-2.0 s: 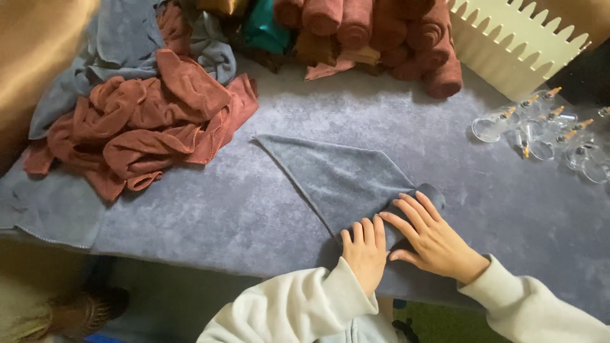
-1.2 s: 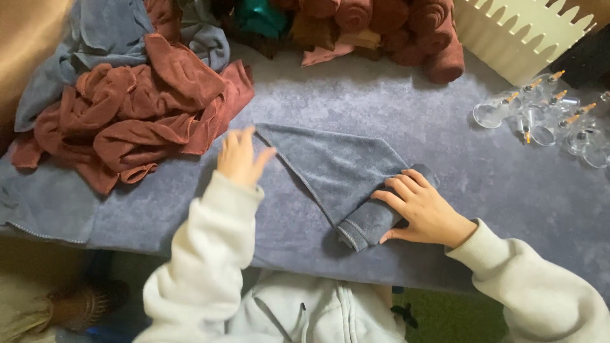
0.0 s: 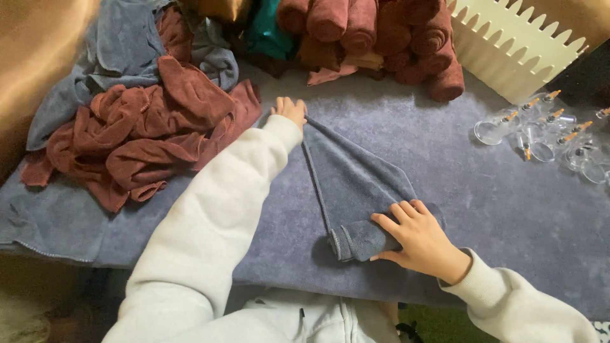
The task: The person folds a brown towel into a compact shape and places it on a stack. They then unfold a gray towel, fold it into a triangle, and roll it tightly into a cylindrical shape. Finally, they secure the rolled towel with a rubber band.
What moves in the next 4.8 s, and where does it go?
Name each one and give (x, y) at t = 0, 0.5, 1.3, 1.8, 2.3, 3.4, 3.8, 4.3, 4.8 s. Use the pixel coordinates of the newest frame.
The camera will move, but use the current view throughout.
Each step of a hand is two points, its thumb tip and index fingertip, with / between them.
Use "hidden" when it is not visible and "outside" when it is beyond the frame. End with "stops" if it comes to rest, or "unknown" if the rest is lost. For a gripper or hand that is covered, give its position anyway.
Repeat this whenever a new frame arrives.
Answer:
gray towel: (367, 210) (366, 206) (364, 193) (362, 189) (360, 179) (359, 200) (357, 196) (356, 194) (354, 188)
left hand: (306, 123)/(305, 112) (364, 254)/(367, 217) (359, 247)/(367, 205) (357, 217)/(359, 194) (359, 205)/(359, 183) (346, 235)/(354, 200) (361, 219)/(354, 193) (349, 216)/(354, 185) (345, 213)/(347, 177)
right hand: (373, 263)/(373, 220) (365, 252)/(371, 208) (364, 236)/(368, 200) (365, 236)/(366, 192) (361, 216)/(366, 181) (362, 239)/(362, 202) (355, 230)/(364, 197) (357, 223)/(358, 184) (352, 218)/(353, 176)

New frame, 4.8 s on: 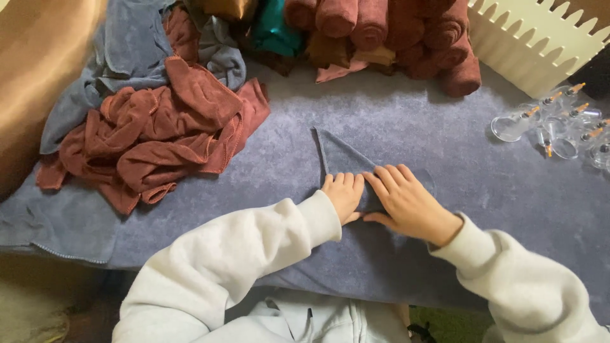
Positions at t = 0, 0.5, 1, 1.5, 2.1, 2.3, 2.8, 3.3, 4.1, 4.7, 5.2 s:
gray towel: (367, 189) (364, 182) (363, 176) (364, 172) (360, 161) (358, 158) (357, 154) (354, 159) (356, 165) (355, 163) (358, 167)
left hand: (357, 213)/(359, 177) (356, 217)/(356, 166) (352, 203)/(351, 162) (358, 187)/(354, 156) (351, 163)/(343, 139) (326, 131)/(315, 113) (327, 121)/(323, 119) (319, 120)/(319, 121) (322, 115)/(321, 116) (332, 128)/(332, 128) (338, 179)/(340, 173)
right hand: (365, 220)/(366, 176) (365, 210)/(368, 171) (358, 208)/(360, 162) (352, 203)/(360, 159) (350, 188)/(357, 145) (349, 186)/(356, 144) (345, 185)/(355, 141) (342, 185)/(353, 142) (334, 184)/(347, 158) (331, 167)/(350, 144) (335, 182)/(341, 152)

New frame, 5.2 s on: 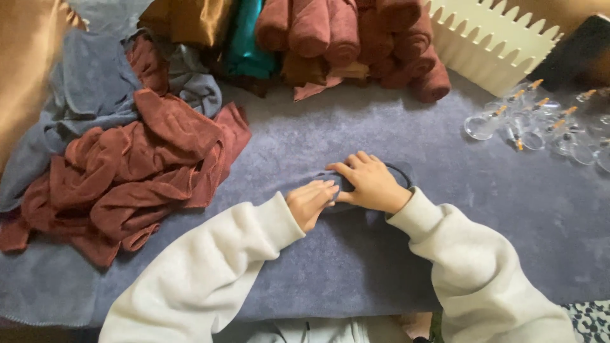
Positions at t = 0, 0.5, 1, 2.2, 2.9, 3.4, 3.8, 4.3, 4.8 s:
gray towel: (353, 185) (359, 193) (360, 190) (358, 199) (362, 201) (352, 206) (346, 203) (344, 200) (364, 189)
left hand: (335, 200)/(337, 194) (333, 210)/(330, 214) (334, 210)/(331, 212) (373, 193)/(379, 150) (371, 183)/(371, 137) (371, 168)/(376, 153) (366, 166)/(373, 161) (364, 169)/(364, 166) (379, 183)/(386, 173)
right hand: (331, 201)/(332, 170) (334, 224)/(315, 179) (340, 210)/(324, 192) (404, 173)/(404, 166) (402, 166)/(400, 172) (381, 164)/(387, 163) (378, 167)/(382, 168) (374, 168)/(376, 169) (401, 185)/(391, 193)

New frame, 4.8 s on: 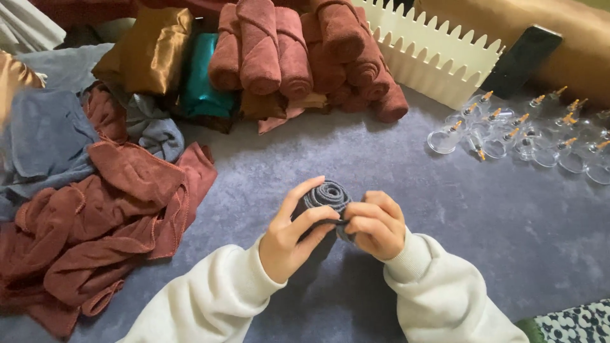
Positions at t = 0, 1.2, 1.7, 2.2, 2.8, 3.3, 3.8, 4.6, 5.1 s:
gray towel: (317, 229) (325, 246) (317, 247) (320, 250) (317, 249) (319, 253) (327, 253) (334, 257) (335, 256)
left hand: (330, 221)/(335, 212) (322, 221)/(326, 227) (321, 202)/(318, 197) (326, 209)/(325, 206) (320, 204)/(318, 207) (330, 213)/(323, 211) (354, 266)/(343, 222) (354, 269)/(355, 247) (358, 278)/(357, 251)
right hand: (354, 220)/(346, 228) (352, 225)/(347, 233) (331, 199)/(333, 204) (334, 203)/(342, 203) (325, 208)/(325, 202) (334, 220)/(334, 211) (351, 237)/(351, 224) (359, 263)/(362, 252) (360, 280)/(365, 260)

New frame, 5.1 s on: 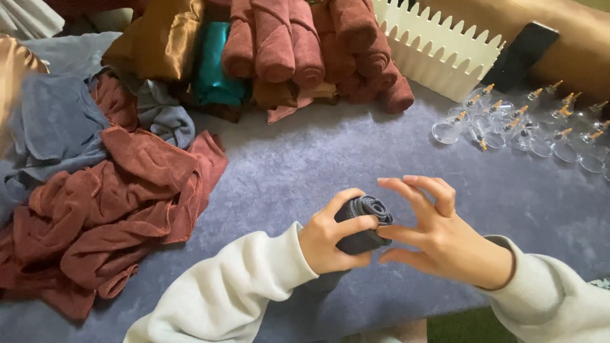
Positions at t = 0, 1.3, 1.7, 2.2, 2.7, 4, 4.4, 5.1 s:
gray towel: (355, 233) (335, 232) (338, 235) (332, 234) (334, 233) (331, 233) (313, 225) (322, 217)
small thin rubber band: hidden hidden hidden hidden (450, 188) (448, 189) (435, 197) (387, 230)
left hand: (376, 254)/(376, 227) (357, 243)/(350, 209) (355, 244)/(353, 212) (354, 227)/(346, 200) (358, 230)/(349, 203) (357, 228)/(345, 204) (332, 188)/(318, 169) (366, 226)/(367, 218)
right hand: (379, 255)/(385, 235) (358, 224)/(357, 223) (361, 227)/(362, 222) (406, 199)/(385, 189) (451, 187)/(451, 192) (449, 192)/(448, 191) (436, 199)/(434, 205) (390, 225)/(395, 229)

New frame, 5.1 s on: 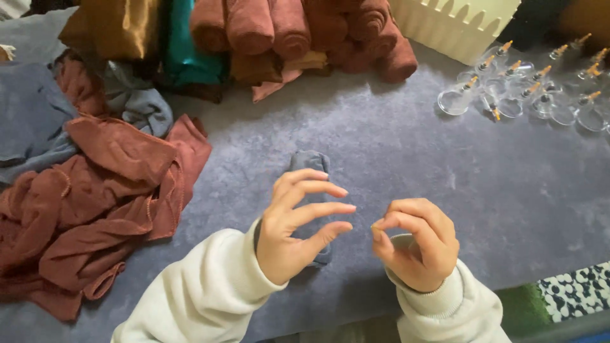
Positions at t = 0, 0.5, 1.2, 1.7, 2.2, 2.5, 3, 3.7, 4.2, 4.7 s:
small thin rubber band: (376, 226) (358, 230) hidden hidden hidden hidden (348, 211) (355, 212) (353, 212) hidden
left hand: (349, 226)/(350, 216) (354, 233)/(351, 230) (339, 219)/(338, 222) (339, 219)/(339, 221) (342, 218)/(341, 221) (345, 213)/(342, 217) (343, 214)/(340, 219) (344, 215)/(345, 216) (345, 217)/(345, 217) (337, 201)/(333, 194)
right hand: (379, 221)/(384, 226) (361, 223)/(368, 228) outside outside (570, 215)/(586, 215) (409, 208)/(412, 207) (351, 211)/(354, 213) (364, 214)/(365, 217) (363, 216)/(359, 214) (440, 213)/(433, 225)

